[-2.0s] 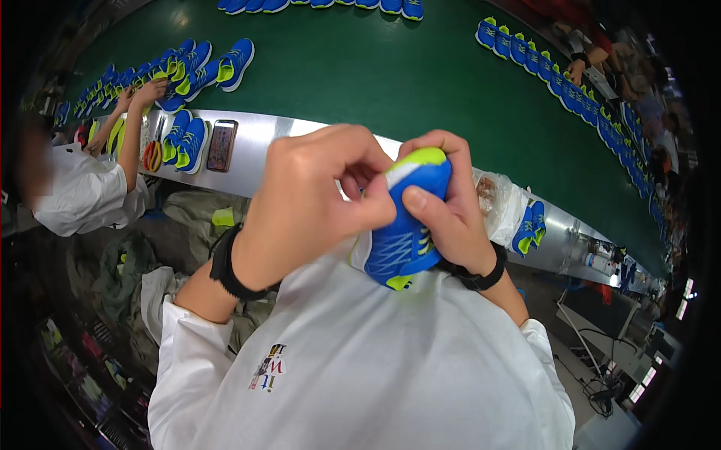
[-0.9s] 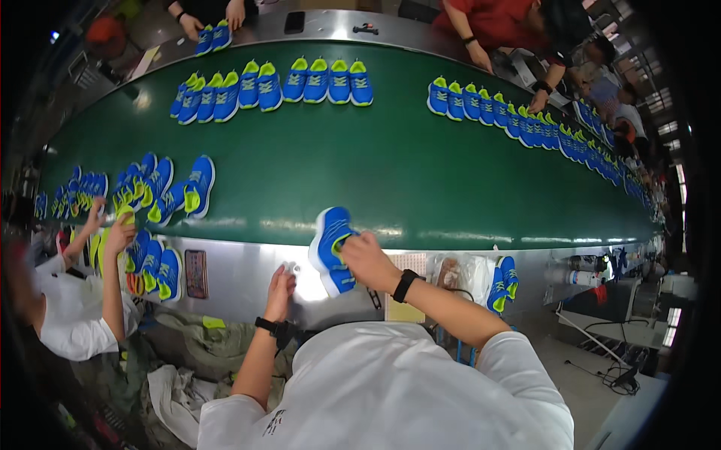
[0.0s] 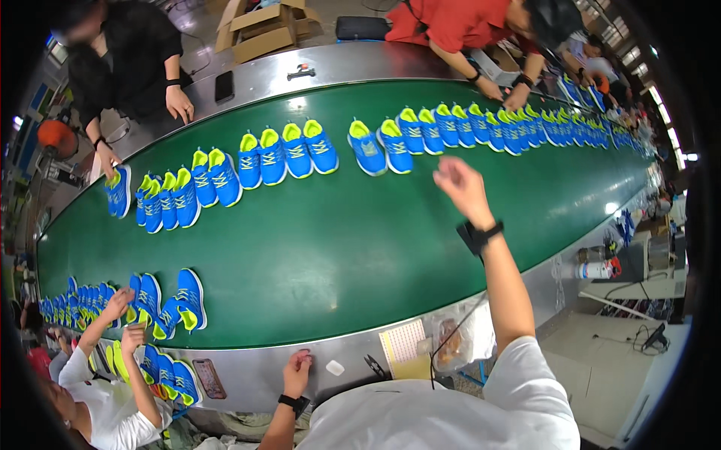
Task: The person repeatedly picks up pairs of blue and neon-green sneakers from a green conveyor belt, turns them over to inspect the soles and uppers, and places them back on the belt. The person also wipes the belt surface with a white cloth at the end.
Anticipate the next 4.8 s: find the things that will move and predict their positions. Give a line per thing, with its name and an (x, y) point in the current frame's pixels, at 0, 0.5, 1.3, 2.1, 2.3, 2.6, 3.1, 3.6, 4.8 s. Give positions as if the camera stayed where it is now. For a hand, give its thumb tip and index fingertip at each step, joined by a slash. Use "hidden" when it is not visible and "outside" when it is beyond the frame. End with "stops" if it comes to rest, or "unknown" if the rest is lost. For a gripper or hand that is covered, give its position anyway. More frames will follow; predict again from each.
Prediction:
blue and neon-green sneaker: (505, 333) (505, 333) (511, 338) (378, 408) (339, 413) (322, 409) (323, 430) (329, 338) (353, 182)
blue and neon-green sneaker: (517, 316) (517, 316) (551, 347) (444, 436) (409, 429) (404, 419) (406, 400) (373, 363) (387, 169)
left hand: (307, 359)/(307, 354) (410, 356)/(414, 349) (503, 351)/(502, 334) (378, 435)/(349, 402) (339, 444)/(316, 405) (311, 443)/(303, 399) outside/(290, 410) (345, 367)/(317, 332) (327, 193)/(332, 171)
right hand: (441, 178)/(446, 164) (523, 348)/(527, 340) (525, 355)/(527, 343) (449, 404)/(460, 365) (425, 400)/(416, 376) (407, 400)/(405, 382) (401, 401)/(396, 376) (378, 351)/(391, 297) (356, 173)/(384, 165)

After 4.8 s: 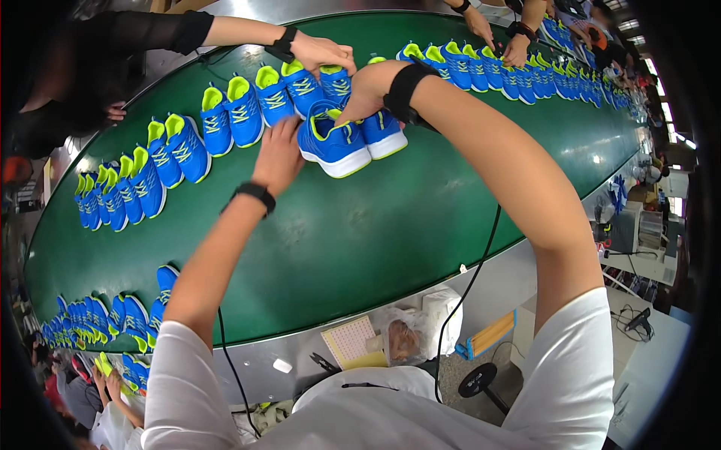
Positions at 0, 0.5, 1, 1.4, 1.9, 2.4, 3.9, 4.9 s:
blue and neon-green sneaker: (332, 143) (359, 125) (369, 120) (446, 140) (426, 123) (449, 210) (448, 65) hidden
blue and neon-green sneaker: (381, 130) (415, 112) (400, 87) (419, 120) (363, 125) (354, 209) (414, 65) hidden
left hand: (301, 155)/(305, 128) (329, 111)/(334, 98) (314, 117)/(315, 97) (327, 123)/(324, 98) (385, 163)/(364, 106) (361, 221)/(336, 167) (294, 275)/(291, 257) (259, 390)/(255, 380)
right hand: (336, 133)/(372, 120) (388, 115)/(418, 93) (405, 107)/(416, 78) (446, 113)/(424, 104) (425, 111)/(449, 63) (419, 207)/(458, 154) (419, 51)/(444, 39) (563, 334)/(562, 314)

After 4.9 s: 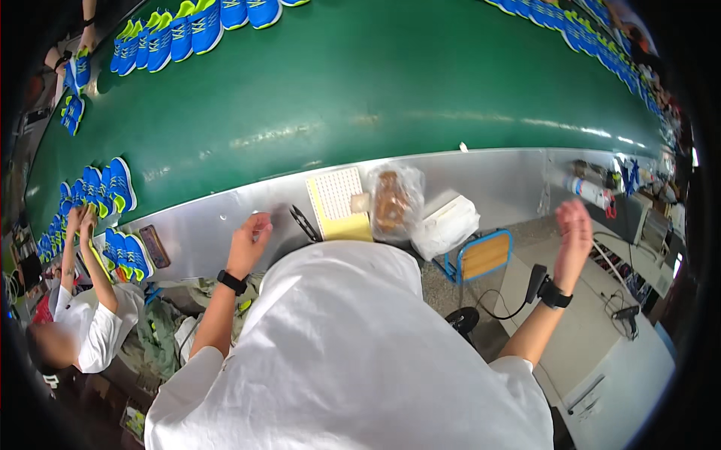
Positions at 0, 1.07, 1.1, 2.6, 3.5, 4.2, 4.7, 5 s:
white tissue sheet: hidden hidden hidden (453, 295) (444, 260) (522, 289) (374, 351) (281, 379)
white plastic tissue pack: (446, 226) (469, 210) (464, 205) (466, 214) (477, 221) hidden hidden hidden
left hand: (269, 226)/(267, 215) (374, 264)/(374, 250) (379, 264)/(379, 250) (436, 207)/(455, 194) (449, 219)/(459, 211) (497, 324)/(506, 285) (367, 346)/(378, 320) (253, 386)/(262, 356)
right hand: (575, 213)/(573, 198) (455, 192)/(460, 183) (456, 190)/(464, 180) (464, 283)/(460, 278) (460, 240)/(465, 226) (535, 292)/(539, 276) (430, 358)/(424, 359) (299, 374)/(298, 357)

